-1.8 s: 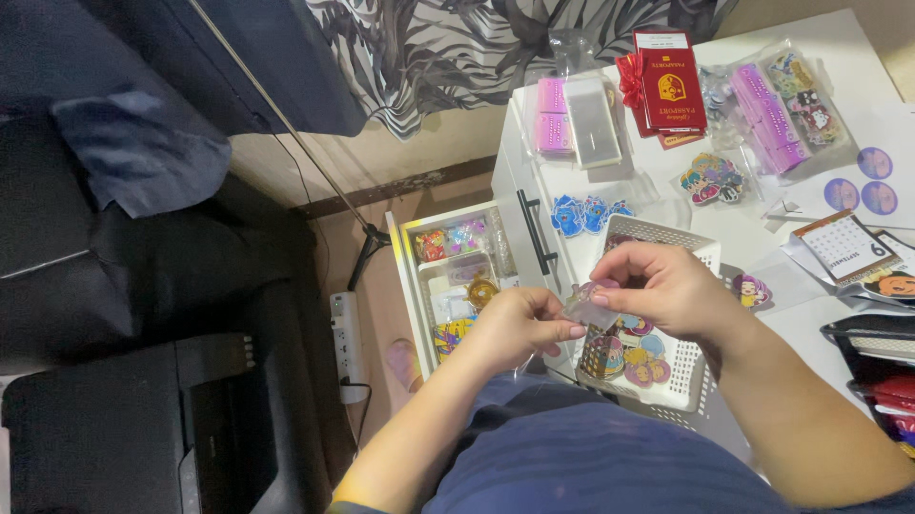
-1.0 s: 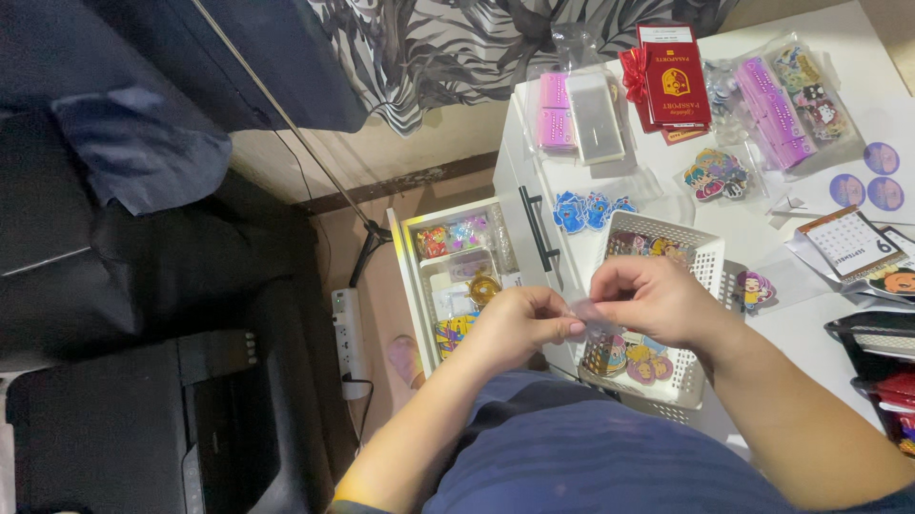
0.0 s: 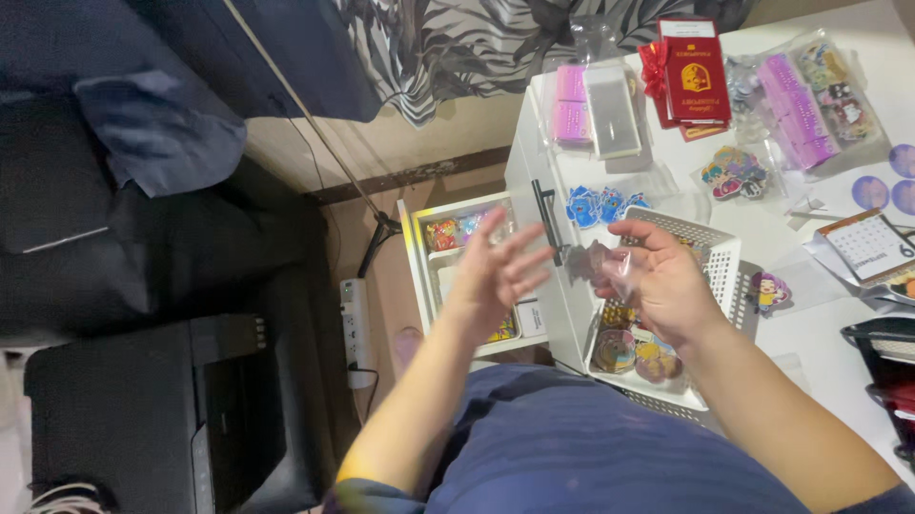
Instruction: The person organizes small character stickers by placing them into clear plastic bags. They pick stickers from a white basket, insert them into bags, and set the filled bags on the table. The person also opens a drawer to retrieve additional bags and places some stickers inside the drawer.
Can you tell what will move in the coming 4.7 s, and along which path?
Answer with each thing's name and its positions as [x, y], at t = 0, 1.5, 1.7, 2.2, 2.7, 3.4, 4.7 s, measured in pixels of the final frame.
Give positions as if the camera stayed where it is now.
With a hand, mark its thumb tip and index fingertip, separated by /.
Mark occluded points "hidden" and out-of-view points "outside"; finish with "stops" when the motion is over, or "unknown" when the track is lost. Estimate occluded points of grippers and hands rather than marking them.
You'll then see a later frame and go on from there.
white perforated basket: [665, 311] [665, 311] [665, 311] [665, 311] [665, 311] [648, 293] [677, 336]
clear bag with purple stickers: [608, 267] [612, 286] [615, 288] [644, 282] [693, 291] [789, 285] [786, 286]
left hand: [499, 220]/[500, 214] [570, 297]/[554, 280] [569, 294]/[551, 275] [569, 286]/[548, 275] [628, 310]/[609, 297] [610, 334]/[595, 294] [617, 405]/[609, 369]
right hand: [606, 266]/[612, 231] [593, 301]/[596, 288] [586, 306]/[585, 292] [629, 274]/[619, 269] [652, 291]/[673, 253] [807, 271]/[895, 257] [653, 251]/[650, 236]

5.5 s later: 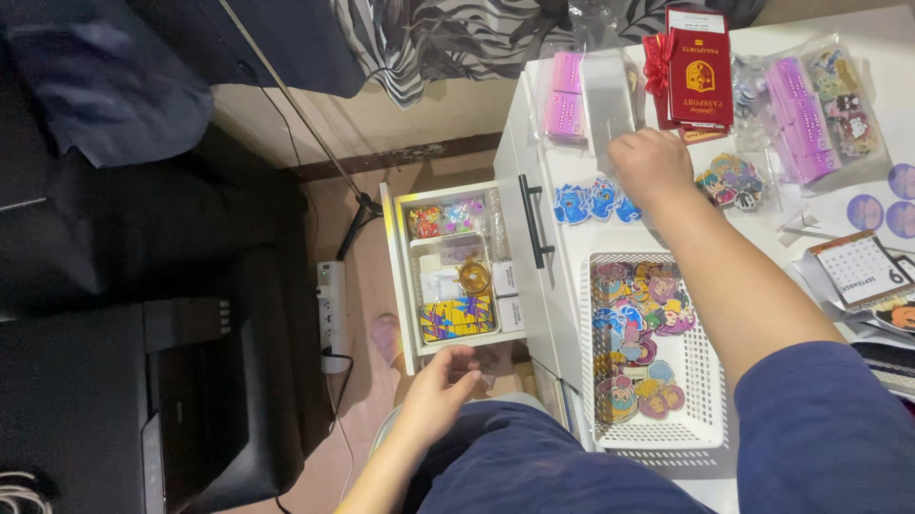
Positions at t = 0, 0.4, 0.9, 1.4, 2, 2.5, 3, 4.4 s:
clear plastic bag: [612, 136] [625, 148] [577, 320] [571, 350] [518, 326] [567, 346] [496, 314] [479, 319]
clear plastic bag: hidden hidden hidden [640, 274] [740, 231] hidden hidden hidden
left hand: [475, 374]/[474, 356] [500, 357]/[500, 340] [563, 307]/[568, 284] [578, 334]/[565, 304] [515, 337]/[510, 337] [573, 364]/[558, 361] [494, 333]/[494, 331] [476, 346]/[478, 339]
right hand: [636, 167]/[628, 163] [642, 142]/[648, 142] [589, 339]/[596, 343] [632, 307]/[653, 263] [729, 230]/[750, 210] [607, 361]/[623, 276] [639, 398]/[622, 374] [623, 415]/[609, 393]

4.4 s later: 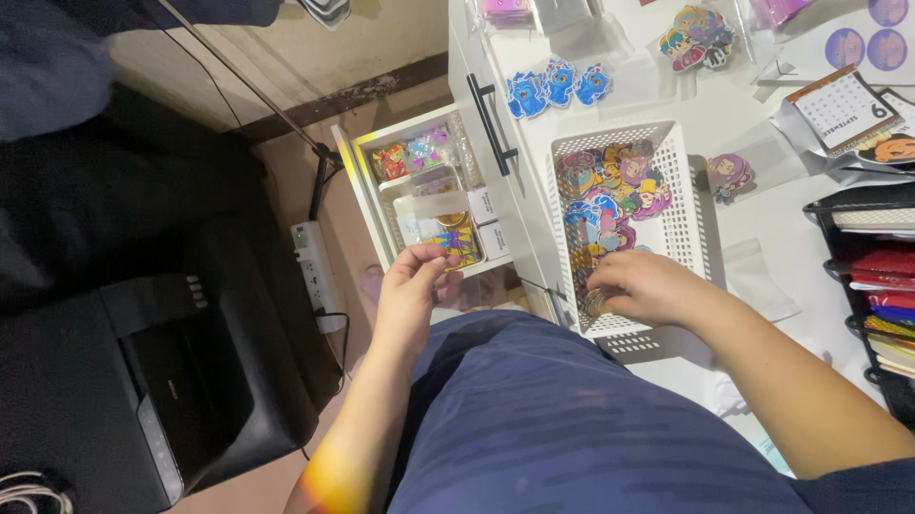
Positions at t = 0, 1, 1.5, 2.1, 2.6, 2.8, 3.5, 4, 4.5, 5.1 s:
white perforated basket: [629, 228] [629, 228] [629, 228] [629, 228] [629, 228] [629, 228] [629, 228] [631, 231] [624, 188] [626, 187]
clear plastic bag: [440, 231] [442, 229] [440, 229] [443, 225] [483, 217] [524, 196] [513, 197] [473, 245] [506, 270] [564, 238]
pink and teal character stickers: hidden [605, 299] [606, 297] [609, 292] [615, 256] [573, 221] [553, 225] [665, 197] [683, 188] [588, 155]
left hand: [442, 260]/[443, 253] [444, 258]/[445, 251] [443, 256]/[445, 249] [445, 254]/[447, 246] [484, 237]/[459, 195] [512, 233]/[535, 222] [525, 230]/[526, 221] [469, 260]/[481, 240] [503, 250]/[507, 229] [543, 266]/[537, 267]
right hand: [606, 304]/[590, 286] [616, 299]/[599, 284] [619, 296]/[596, 271] [628, 298]/[624, 292] [621, 268]/[609, 218] [574, 227]/[581, 185] [561, 231]/[549, 204] [669, 197]/[673, 182] [684, 190]/[690, 165] [594, 150]/[603, 119]

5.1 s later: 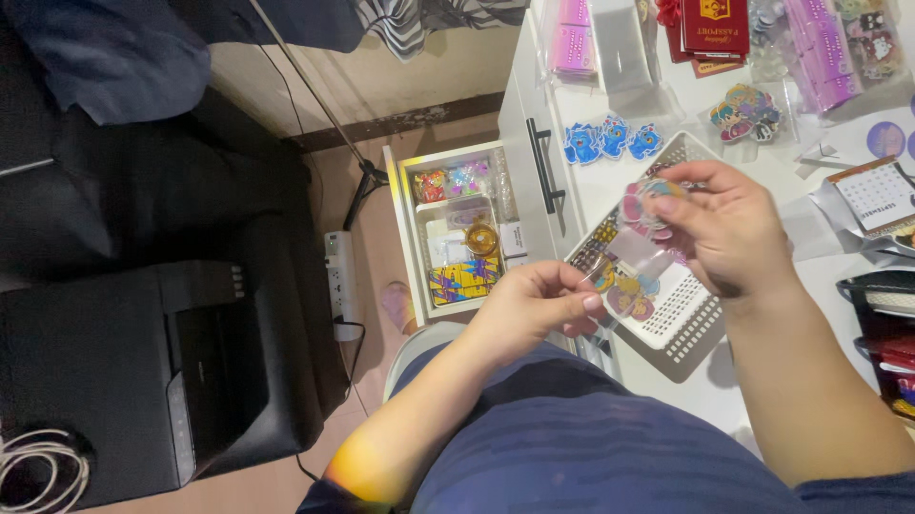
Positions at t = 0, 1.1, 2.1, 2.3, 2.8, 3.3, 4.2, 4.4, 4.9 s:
white perforated basket: [661, 246] [661, 246] [661, 246] [661, 246] [661, 246] [668, 251] [650, 319] [668, 319] [679, 274]
clear bag with purple stickers: [795, 235] [795, 235] [795, 235] [795, 235] [795, 235] [768, 211] [734, 182] [666, 160] [628, 163]
clear bag with purple-haired character stickers: hidden hidden hidden hidden hidden hidden [731, 190] [661, 172] [621, 171]
clear plastic bag: [618, 278] [598, 280] [593, 280] [595, 284] [593, 253] [639, 122] [619, 130] stops
pink and teal character stickers: [652, 207] [579, 286] [562, 274] [557, 276] [542, 255] [602, 141] stops
left hand: [598, 301]/[590, 301] [575, 281]/[576, 276] [578, 272]/[565, 238] [581, 282]/[572, 243] [572, 253]/[563, 234] [601, 282]/[579, 250] [559, 267]/[569, 248] [588, 263]/[589, 251] [583, 242]/[575, 235]
right hand: [653, 203]/[665, 177] [606, 287]/[604, 274] [594, 282]/[595, 256] [597, 282]/[597, 255] [669, 228]/[634, 223] [660, 131]/[677, 90] [744, 187]/[753, 181] [672, 165]/[674, 155] [660, 156]/[655, 130]

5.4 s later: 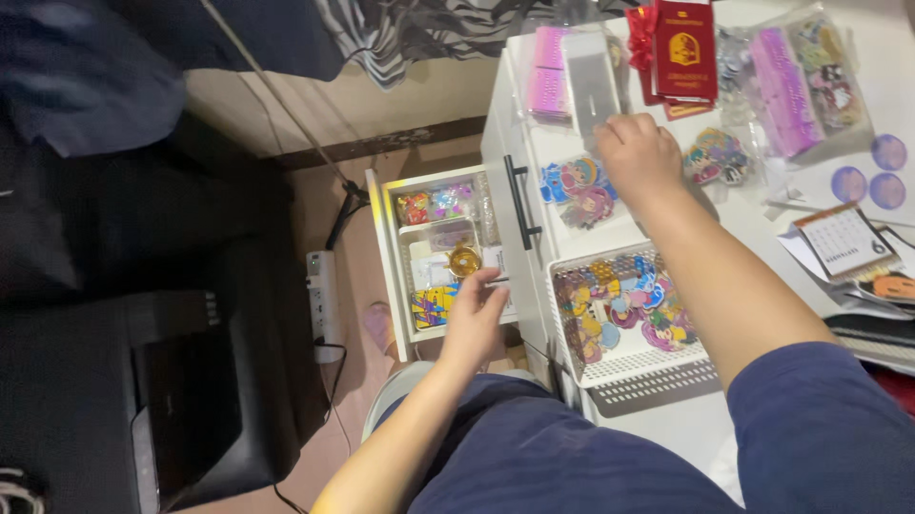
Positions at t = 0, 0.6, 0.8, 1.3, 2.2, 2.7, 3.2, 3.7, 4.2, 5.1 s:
clear plastic bag: [600, 121] [595, 116] [604, 120] [534, 311] [554, 350] [568, 369] [445, 291] [442, 292] [441, 290] [472, 290]
left hand: [503, 287]/[496, 270] [437, 313]/[436, 299] [467, 303]/[469, 290] [539, 298]/[554, 301] [576, 360]/[565, 348] [577, 366]/[590, 328] [451, 300]/[434, 280] [450, 300]/[435, 282] [449, 299]/[435, 281] [476, 301]/[460, 266]
right hand: [605, 142]/[605, 137] [596, 131]/[604, 130] [625, 123]/[632, 118] [540, 400]/[552, 374] [594, 314]/[588, 316] [607, 345]/[618, 349] [597, 335]/[584, 317] [587, 338]/[586, 319] [622, 336]/[606, 320] [625, 344]/[624, 334]

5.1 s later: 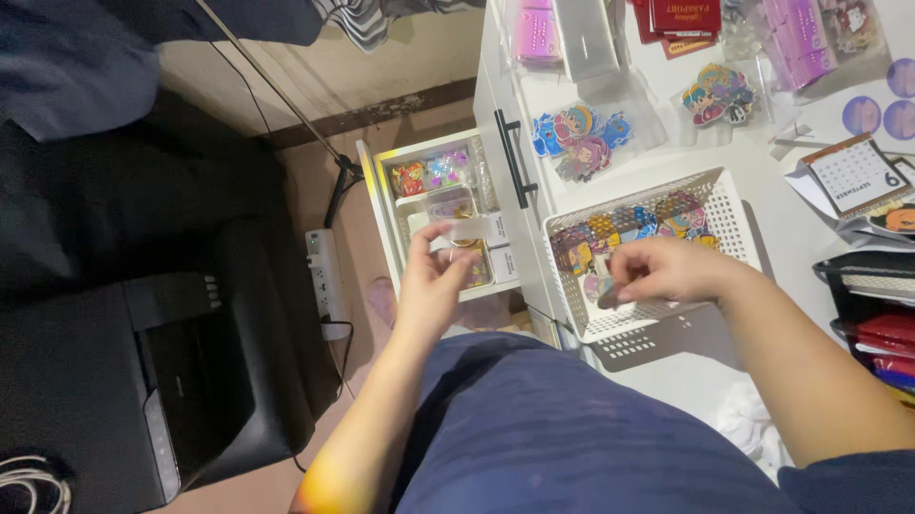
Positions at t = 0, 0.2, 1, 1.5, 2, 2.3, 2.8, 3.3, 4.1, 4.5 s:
clear plastic bag: [465, 250] [497, 267] [579, 251] [582, 251] [583, 270] [591, 296] [585, 305] [588, 296] [582, 306] [572, 294]
yellow and purple character stickers: [606, 288] [625, 264] [627, 215] [606, 236] [597, 264] [600, 296] [587, 305] [591, 294] [582, 308] [575, 296]
left hand: [469, 261]/[450, 227] [507, 269]/[503, 207] [572, 280]/[552, 259] [566, 279]/[556, 251] [575, 295]/[554, 245] [577, 304]/[566, 257] [577, 302]/[569, 288] [578, 305]/[570, 280] [580, 301]/[576, 273] [569, 291]/[572, 267]
right hand: [626, 296]/[623, 286] [631, 274]/[614, 244] [637, 213]/[644, 187] [616, 234]/[613, 206] [598, 262]/[594, 233] [607, 298]/[604, 273] [600, 307]/[592, 291] [598, 278]/[602, 258] [594, 309]/[586, 285] [598, 301]/[589, 277]

